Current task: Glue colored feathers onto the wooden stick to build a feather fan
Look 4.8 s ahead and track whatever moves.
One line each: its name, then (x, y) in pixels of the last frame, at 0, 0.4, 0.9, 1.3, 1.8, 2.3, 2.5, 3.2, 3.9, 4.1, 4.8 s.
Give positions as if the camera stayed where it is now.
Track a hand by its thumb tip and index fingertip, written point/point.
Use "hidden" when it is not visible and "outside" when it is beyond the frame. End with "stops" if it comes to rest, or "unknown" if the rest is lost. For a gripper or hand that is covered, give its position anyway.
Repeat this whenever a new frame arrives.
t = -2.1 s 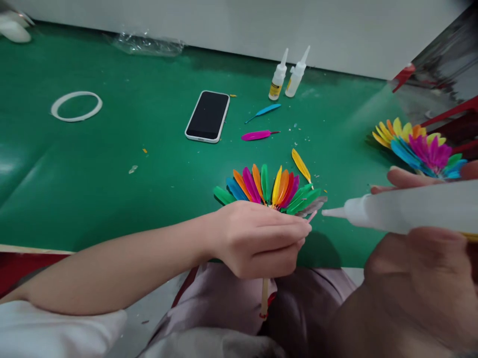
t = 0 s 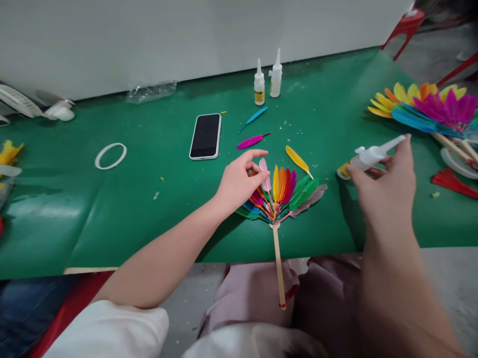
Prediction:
pale pink feather: (264, 175) (267, 178) (269, 181) (272, 182) (274, 181) (272, 182) (272, 182) (269, 184) stops
left hand: (267, 173)/(269, 155) (268, 177)/(272, 160) (271, 178)/(275, 162) (275, 180)/(279, 161) (275, 181)/(280, 162) (268, 167)/(268, 148) (269, 166)/(268, 144) (275, 172)/(278, 150) stops
right hand: (344, 171)/(405, 134) (336, 176)/(395, 134) (290, 225)/(288, 209) (275, 233)/(273, 223) (275, 233)/(274, 225) (275, 234)/(273, 225) (274, 234)/(273, 225) (279, 224)/(277, 207) (272, 222)/(272, 208) stops

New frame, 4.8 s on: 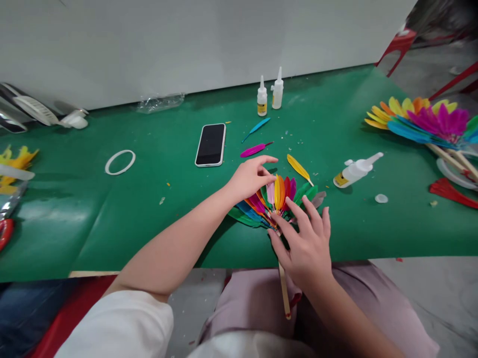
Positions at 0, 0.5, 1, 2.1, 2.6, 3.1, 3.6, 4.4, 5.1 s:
pale pink feather: (270, 192) (272, 189) (272, 189) (271, 185) (252, 197) (259, 208) (264, 211) (302, 214) (279, 239)
multicolored feather fan on wooden stick: (273, 213) (278, 212) (278, 213) (276, 221) (262, 240) (269, 255) (273, 255) (304, 272) (288, 336)
left hand: (277, 178)/(279, 162) (273, 224)/(279, 212) (278, 230)/(280, 214) (292, 305)/(293, 305) (286, 330)/(289, 325) (296, 350)/(294, 337) (296, 347)/(295, 337) (311, 356)/outside (307, 346)/(271, 271)
right hand: (272, 230)/(273, 215) (329, 208)/(326, 202) (307, 199)/(306, 195) (366, 249)/(348, 236) (360, 233)/(360, 209) (356, 211)/(351, 212) (358, 221)/(352, 202) (304, 333)/(291, 306) (280, 345)/(276, 331)

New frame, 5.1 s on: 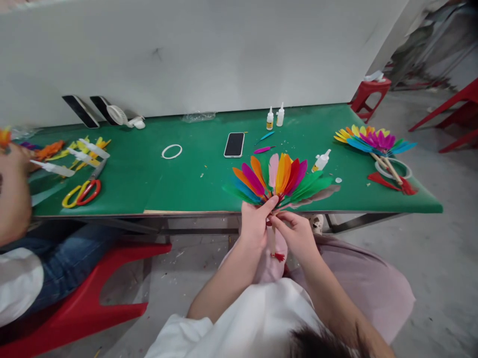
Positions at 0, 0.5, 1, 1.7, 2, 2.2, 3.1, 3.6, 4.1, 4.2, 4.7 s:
pale pink feather: (273, 170) (274, 172) (269, 173) (276, 176) (278, 176) (279, 177) (281, 177) (280, 177) (301, 172) (299, 170) (295, 170)
multicolored feather fan on wooden stick: (274, 193) (273, 194) (272, 194) (275, 196) (276, 195) (276, 195) (277, 195) (278, 196) (291, 192) (289, 192) (286, 192)
left hand: (280, 197)/(269, 183) (279, 199)/(271, 187) (279, 199)/(273, 191) (282, 201)/(274, 190) (285, 201)/(276, 189) (284, 201)/(277, 189) (284, 201)/(276, 188) (277, 198)/(279, 200) (272, 206)/(267, 204) (263, 203)/(259, 205) (254, 198)/(249, 196)
right hand: (271, 218)/(270, 221) (270, 219)/(269, 222) (273, 218)/(272, 218) (285, 202)/(286, 203) (284, 202)/(283, 200) (286, 201)/(283, 201) (286, 200)/(283, 201) (286, 199)/(285, 200) (299, 194)/(299, 198) stops

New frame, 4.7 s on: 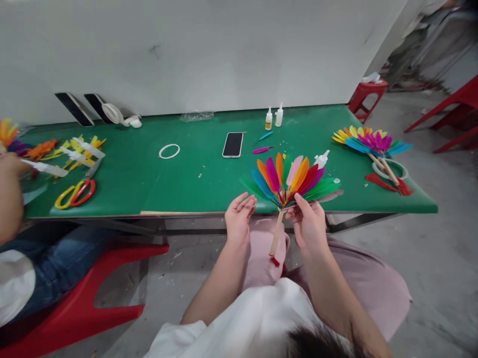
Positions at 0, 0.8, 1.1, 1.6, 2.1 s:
pale pink feather: (294, 171) (290, 173) (291, 174) (281, 169) (271, 165)
multicolored feather fan on wooden stick: (285, 193) (285, 194) (286, 195) (263, 187) (275, 185)
left hand: (253, 199)/(248, 197) (287, 217)/(285, 219) (288, 218)/(287, 222) (276, 210)/(279, 211) (278, 210)/(286, 215)
right hand: (298, 194)/(296, 199) (284, 197)/(284, 195) (285, 197)/(286, 195) (282, 207)/(281, 200) (276, 230)/(273, 227)

